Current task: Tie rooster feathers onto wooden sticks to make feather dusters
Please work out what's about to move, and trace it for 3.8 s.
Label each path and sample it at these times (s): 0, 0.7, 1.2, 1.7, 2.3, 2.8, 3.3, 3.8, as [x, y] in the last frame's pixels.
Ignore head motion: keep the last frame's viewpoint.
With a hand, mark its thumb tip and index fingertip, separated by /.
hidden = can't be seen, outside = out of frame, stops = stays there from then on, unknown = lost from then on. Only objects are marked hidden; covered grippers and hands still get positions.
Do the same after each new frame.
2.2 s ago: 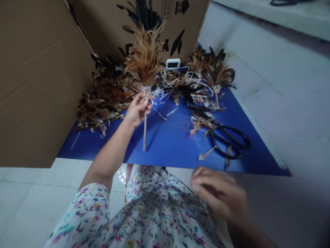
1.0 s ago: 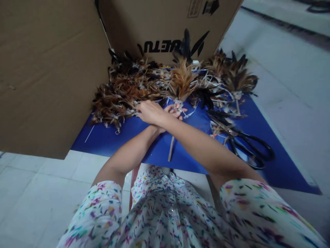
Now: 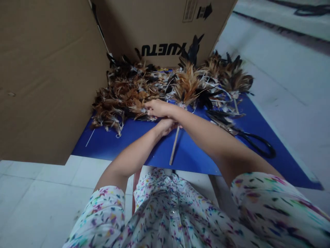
feather duster on wooden stick: [185, 98] [185, 97] [186, 97] [184, 93] [182, 96] [187, 99] [191, 100] [191, 100]
brown feather tuft: [138, 107] [142, 110] [145, 110] [176, 104] [200, 94] [194, 99] hidden hidden
left hand: [183, 117]/[182, 114] [185, 120]/[184, 115] [184, 120]/[184, 115] [186, 117]/[185, 112] [178, 106]/[181, 108] [181, 111]/[182, 111] [187, 109]/[186, 114] [190, 110]/[186, 113]
right hand: [150, 114]/[147, 115] [154, 110]/[152, 109] [155, 110]/[153, 108] [181, 112]/[181, 105] [195, 104]/[197, 108] [186, 109]/[188, 113] [186, 111]/[188, 114] [183, 111]/[188, 114]

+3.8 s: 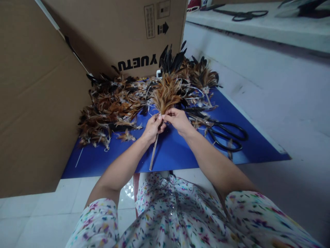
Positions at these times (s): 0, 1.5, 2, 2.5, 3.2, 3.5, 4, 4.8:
feather duster on wooden stick: [164, 105] hidden [161, 108] [161, 104] [158, 103] [156, 104] [157, 104] [165, 106]
reddish-brown feather tuft: hidden hidden [112, 112] [115, 112] [155, 113] [157, 122] [171, 103] [168, 109]
right hand: [160, 115]/[165, 117] [110, 118]/[108, 118] [114, 117]/[112, 117] [124, 116]/[120, 113] [160, 117]/[163, 113] [164, 123]/[161, 122] [169, 108]/[172, 110] [162, 113]/[167, 116]

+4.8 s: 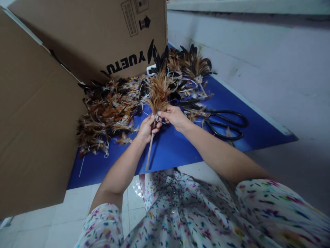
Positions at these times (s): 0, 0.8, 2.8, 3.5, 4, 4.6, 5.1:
feather duster on wooden stick: [157, 105] [156, 105] [149, 103] [149, 105] [150, 104] [156, 105] [157, 105]
tan feather tuft: hidden hidden [101, 113] [165, 96] [161, 104] [161, 107] hidden
left hand: [157, 114]/[158, 116] [158, 116]/[156, 118] [150, 116]/[151, 116] [151, 115]/[149, 118] [151, 114]/[150, 117] [156, 112]/[156, 117] [157, 113]/[157, 118]
right hand: [155, 112]/[160, 114] [156, 115]/[158, 115] [111, 121]/[108, 113] [162, 104]/[166, 105] [156, 112]/[161, 113] [159, 115]/[158, 112] [160, 115]/[159, 111]

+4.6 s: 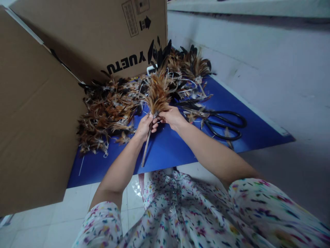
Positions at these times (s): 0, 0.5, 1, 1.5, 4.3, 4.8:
feather duster on wooden stick: [156, 105] [157, 105] [157, 106] [155, 107] [149, 101] [170, 96]
left hand: [155, 112]/[155, 116] [157, 113]/[156, 118] [157, 114]/[157, 118] [156, 114]/[155, 119] [152, 111]/[150, 116] [162, 120]/[163, 117]
right hand: [158, 115]/[158, 112] [160, 115]/[159, 111] [160, 115]/[158, 111] [159, 116]/[158, 113] [150, 110]/[152, 116] [155, 105]/[160, 110]

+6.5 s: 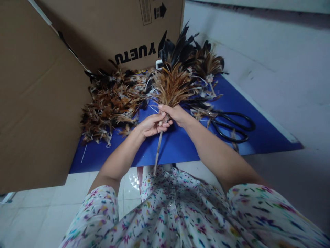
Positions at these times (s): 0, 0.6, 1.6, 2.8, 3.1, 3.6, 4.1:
feather duster on wooden stick: [171, 96] [169, 98] [162, 105] [160, 102] [160, 101] [162, 103] [163, 101]
brown feather tuft: hidden hidden hidden [120, 112] [156, 92] [166, 104] [166, 103]
right hand: [158, 107]/[162, 114] [157, 108]/[162, 114] [107, 141]/[108, 137] [119, 115]/[120, 114] [150, 99]/[156, 98] [162, 110]/[164, 108] [161, 110]/[165, 108]

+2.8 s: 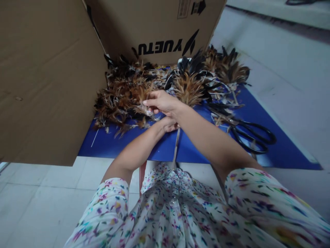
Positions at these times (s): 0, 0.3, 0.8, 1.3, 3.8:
feather duster on wooden stick: [185, 99] [185, 98] [187, 101] [189, 98] [182, 92]
brown feather tuft: [145, 101] [190, 86] [193, 101] [193, 101] hidden
right hand: [142, 104]/[144, 103] [182, 93]/[187, 93] [187, 107]/[189, 106] [186, 107]/[190, 106] [148, 108]/[152, 104]

